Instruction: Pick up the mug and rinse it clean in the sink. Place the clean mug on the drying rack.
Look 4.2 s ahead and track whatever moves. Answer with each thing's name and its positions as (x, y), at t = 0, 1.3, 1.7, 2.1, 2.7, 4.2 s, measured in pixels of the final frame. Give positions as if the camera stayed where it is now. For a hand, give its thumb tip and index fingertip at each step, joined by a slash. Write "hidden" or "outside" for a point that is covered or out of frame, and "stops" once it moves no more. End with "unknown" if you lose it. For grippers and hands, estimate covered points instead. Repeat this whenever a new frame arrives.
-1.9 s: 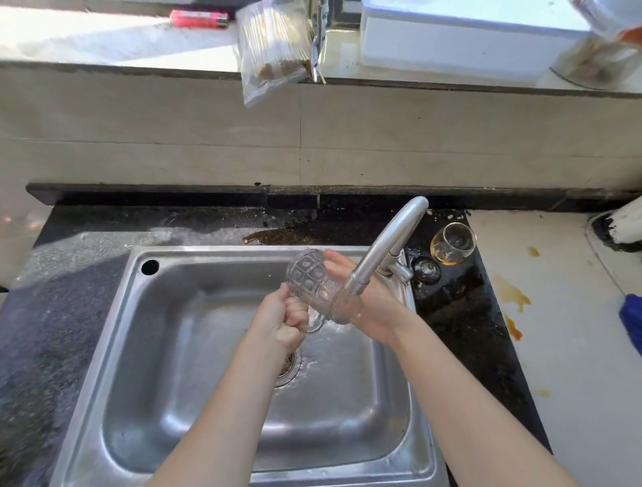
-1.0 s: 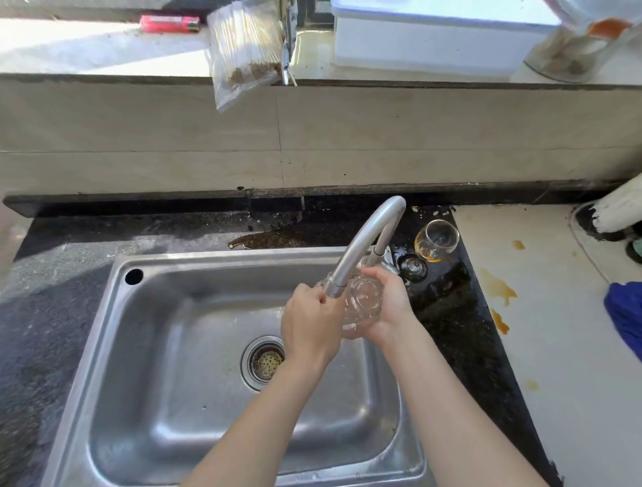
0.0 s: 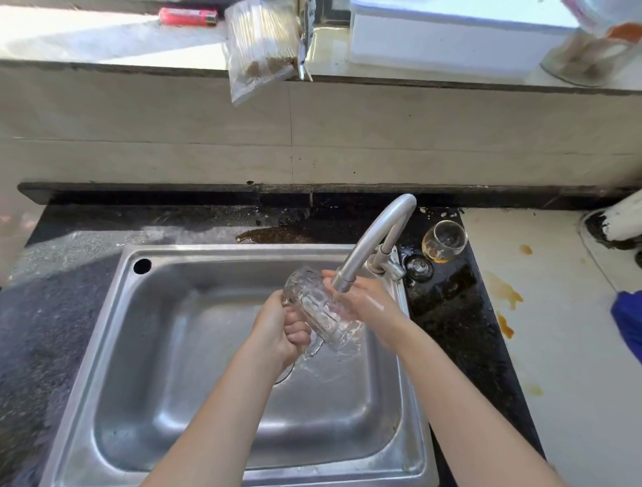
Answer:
patterned clear glass mug: (321, 306) (322, 316) (319, 327) (321, 378) (284, 463) hidden
left hand: (293, 297)/(281, 310) (280, 323)/(283, 317) (279, 289)/(282, 287) (293, 344)/(292, 324) (276, 368)/(298, 363) unknown
right hand: (320, 284)/(315, 285) (394, 262)/(398, 282) (350, 329)/(342, 308) (308, 398)/(316, 327) (281, 457)/(290, 361) unknown

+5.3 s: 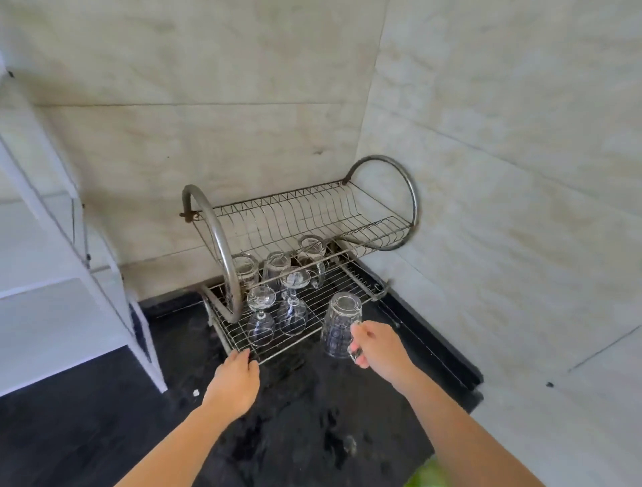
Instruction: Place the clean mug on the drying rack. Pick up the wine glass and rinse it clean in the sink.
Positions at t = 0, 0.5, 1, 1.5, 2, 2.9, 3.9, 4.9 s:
patterned clear glass mug: (341, 325) (346, 263) (337, 255) (337, 258) hidden hidden hidden hidden
left hand: (253, 358)/(245, 347) (250, 351)/(229, 334) (254, 353)/(231, 335) (255, 350)/(234, 331) outside unknown
right hand: (356, 325)/(356, 346) (351, 269)/(348, 282) (341, 268)/(342, 274) (319, 320)/(319, 309) outside unknown

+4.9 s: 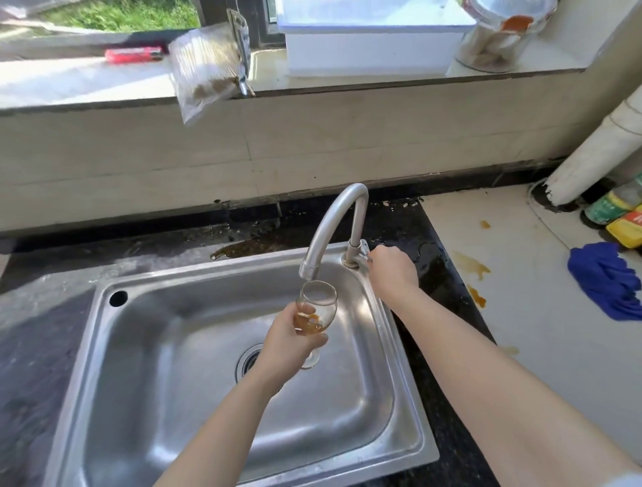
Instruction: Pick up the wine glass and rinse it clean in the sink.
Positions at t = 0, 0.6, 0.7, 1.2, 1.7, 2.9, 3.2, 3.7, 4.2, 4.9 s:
small stemmed wine glass: (314, 319) (304, 316) (302, 318) (299, 330) (315, 309) (288, 309) (301, 311) (291, 327) (284, 308) (323, 295)
left hand: (325, 338)/(316, 315) (317, 334)/(307, 312) (316, 335)/(306, 314) (308, 330)/(312, 331) (297, 278)/(299, 297) (302, 337)/(305, 318) (319, 336)/(317, 330) (310, 345)/(311, 344) (300, 321)/(305, 327) (323, 261)/(312, 288)
right hand: (383, 258)/(377, 259) (376, 271)/(365, 267) (370, 273)/(360, 266) (305, 281)/(316, 299) (340, 295)/(333, 298) (282, 298)/(301, 282) (288, 313)/(298, 281) (278, 297)/(292, 287) (277, 281)/(288, 276) (328, 283)/(313, 290)

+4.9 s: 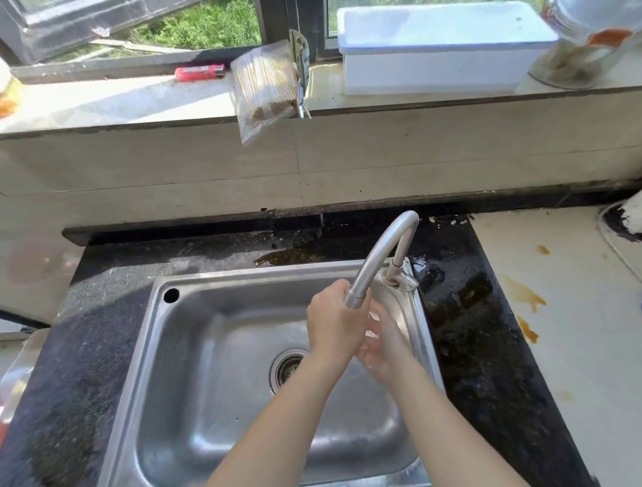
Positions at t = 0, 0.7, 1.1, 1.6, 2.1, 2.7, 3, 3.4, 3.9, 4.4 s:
small stemmed wine glass: (365, 323) (328, 329) (333, 317) (339, 326) (346, 335) (345, 322) (337, 306) (349, 307) (350, 336) (349, 344)
left hand: (367, 286)/(353, 311) (328, 348)/(333, 347) (330, 339)/(338, 333) (345, 349)/(353, 347) (350, 352)/(353, 349) (358, 304)/(358, 317) (352, 288)/(362, 303) (357, 285)/(360, 291) (347, 299)/(366, 322) (352, 331)/(360, 344)
right hand: (367, 302)/(351, 308) (316, 297)/(333, 298) (324, 303)/(338, 317) (326, 327)/(348, 339) (330, 306)/(368, 336) (406, 295)/(410, 314) (409, 291)/(418, 275) (399, 281)/(408, 277) (403, 277)/(410, 281) (405, 274)/(411, 286)

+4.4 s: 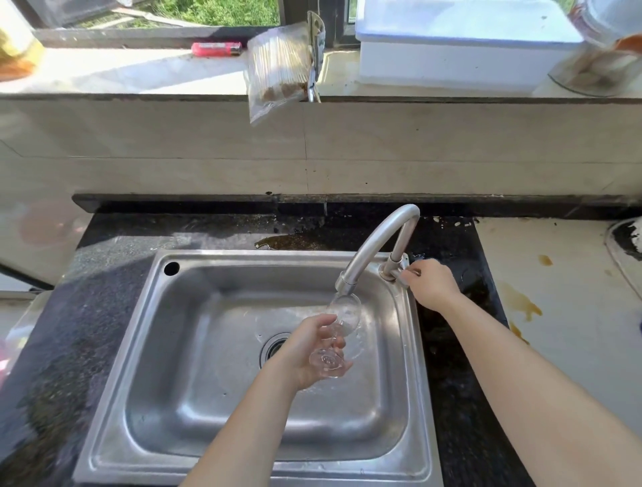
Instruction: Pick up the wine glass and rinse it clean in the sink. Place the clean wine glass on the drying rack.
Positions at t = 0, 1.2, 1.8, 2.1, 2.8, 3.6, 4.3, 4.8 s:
small stemmed wine glass: (338, 331) (350, 357) (370, 378) (423, 457) hidden hidden hidden hidden
left hand: (342, 319)/(348, 333) (360, 325)/(352, 342) (309, 369)/(312, 338) (342, 388)/(360, 359) unknown
right hand: (402, 269)/(406, 283) (336, 346)/(335, 337) (364, 360)/(363, 374) (420, 435)/(414, 458) unknown

